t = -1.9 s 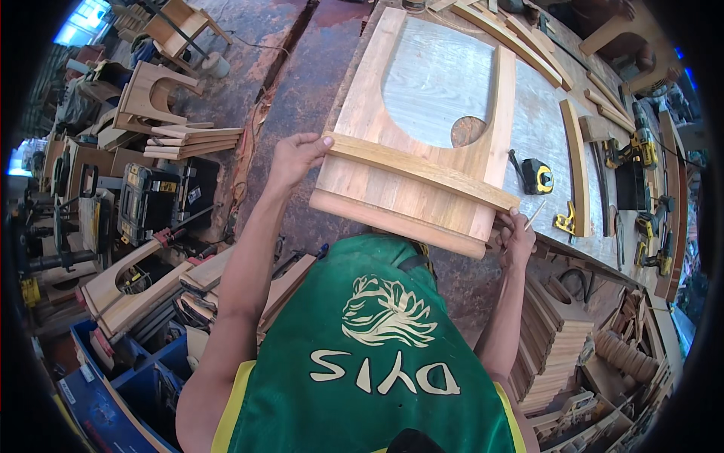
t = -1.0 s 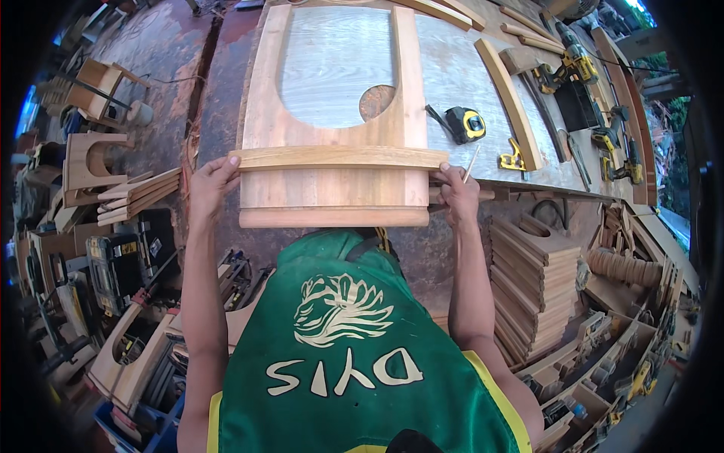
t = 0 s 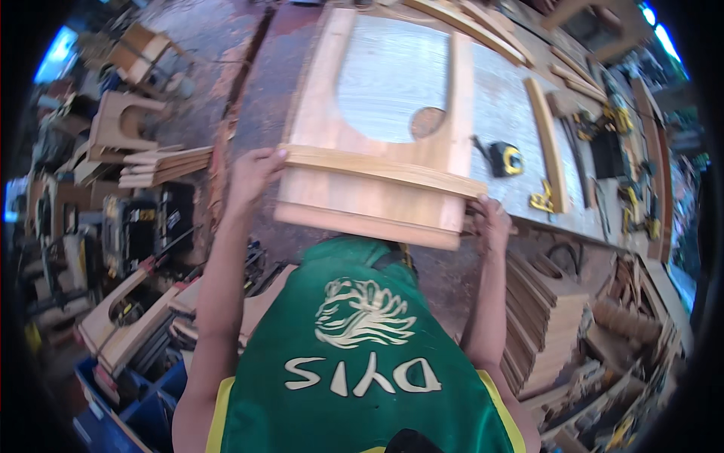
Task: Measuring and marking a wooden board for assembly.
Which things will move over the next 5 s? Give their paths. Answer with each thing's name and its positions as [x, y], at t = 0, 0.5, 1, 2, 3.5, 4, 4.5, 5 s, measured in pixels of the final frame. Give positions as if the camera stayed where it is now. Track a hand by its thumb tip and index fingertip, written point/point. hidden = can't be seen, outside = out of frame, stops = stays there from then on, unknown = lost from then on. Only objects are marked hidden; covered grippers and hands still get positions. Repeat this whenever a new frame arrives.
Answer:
pencil: [506, 201] [507, 201] [507, 197] [335, 229] [378, 91] [366, 126] [490, 136] [312, 116]
left hand: [284, 147]/[280, 150] [287, 146]/[280, 149] [291, 149]/[269, 143] [369, 167]/[384, 124] [373, 167]/[371, 165] [390, 176]/[387, 176] [370, 164]/[368, 162] [357, 176]/[338, 163]
right hand: [483, 193]/[481, 200] [486, 192]/[485, 203] [487, 192]/[486, 201] [323, 220]/[323, 209] [388, 93]/[377, 96] [364, 130]/[358, 134] [491, 140]/[481, 141] [316, 120]/[305, 122]

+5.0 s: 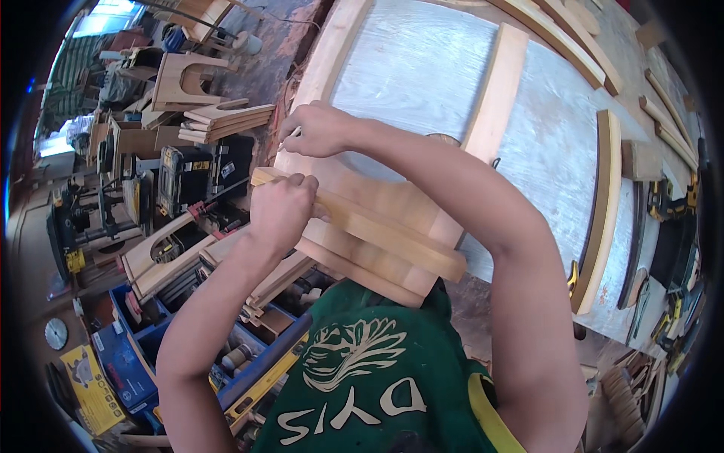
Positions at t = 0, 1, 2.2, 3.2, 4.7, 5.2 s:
curved wooden strip: [358, 221] [360, 218] [375, 181] stops
pencil: [290, 137] [498, 285] [501, 248] [504, 248] [509, 252] [513, 249]
left hand: [324, 209]/[301, 197] [319, 214]/[311, 180] [284, 144]/[286, 141] stops
right hand: [289, 145]/[285, 141] [482, 279]/[488, 270] [479, 227]/[476, 233] [479, 229]/[474, 234] [484, 229]/[480, 234] [487, 230]/[484, 233]

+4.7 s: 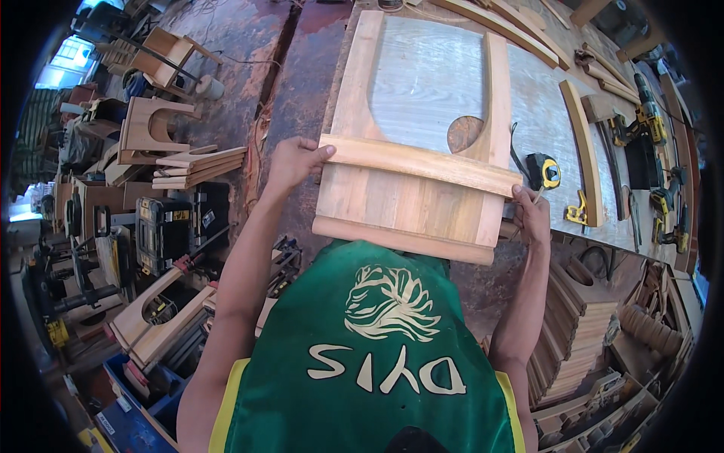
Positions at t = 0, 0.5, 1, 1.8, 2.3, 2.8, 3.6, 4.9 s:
curved wooden strip: [421, 163] [422, 164] [423, 164] [421, 164] [423, 166] [427, 166] [405, 170] [423, 179]
pencil: [539, 195] [540, 193] [541, 196] [535, 196] [534, 197] [532, 197] [357, 122] [481, 144]
left hand: [332, 144]/[319, 148] [332, 145]/[317, 149] [333, 146]/[317, 150] [329, 147]/[311, 142] [328, 148]/[309, 142] [329, 148]/[320, 137] [347, 184]/[341, 154] [389, 176]/[343, 164]
right hand: [517, 183]/[511, 192] [517, 185]/[513, 191] [518, 185]/[513, 191] [514, 186]/[507, 193] [513, 186]/[510, 195] [512, 186]/[508, 192] [352, 124]/[344, 124] [478, 146]/[466, 144]

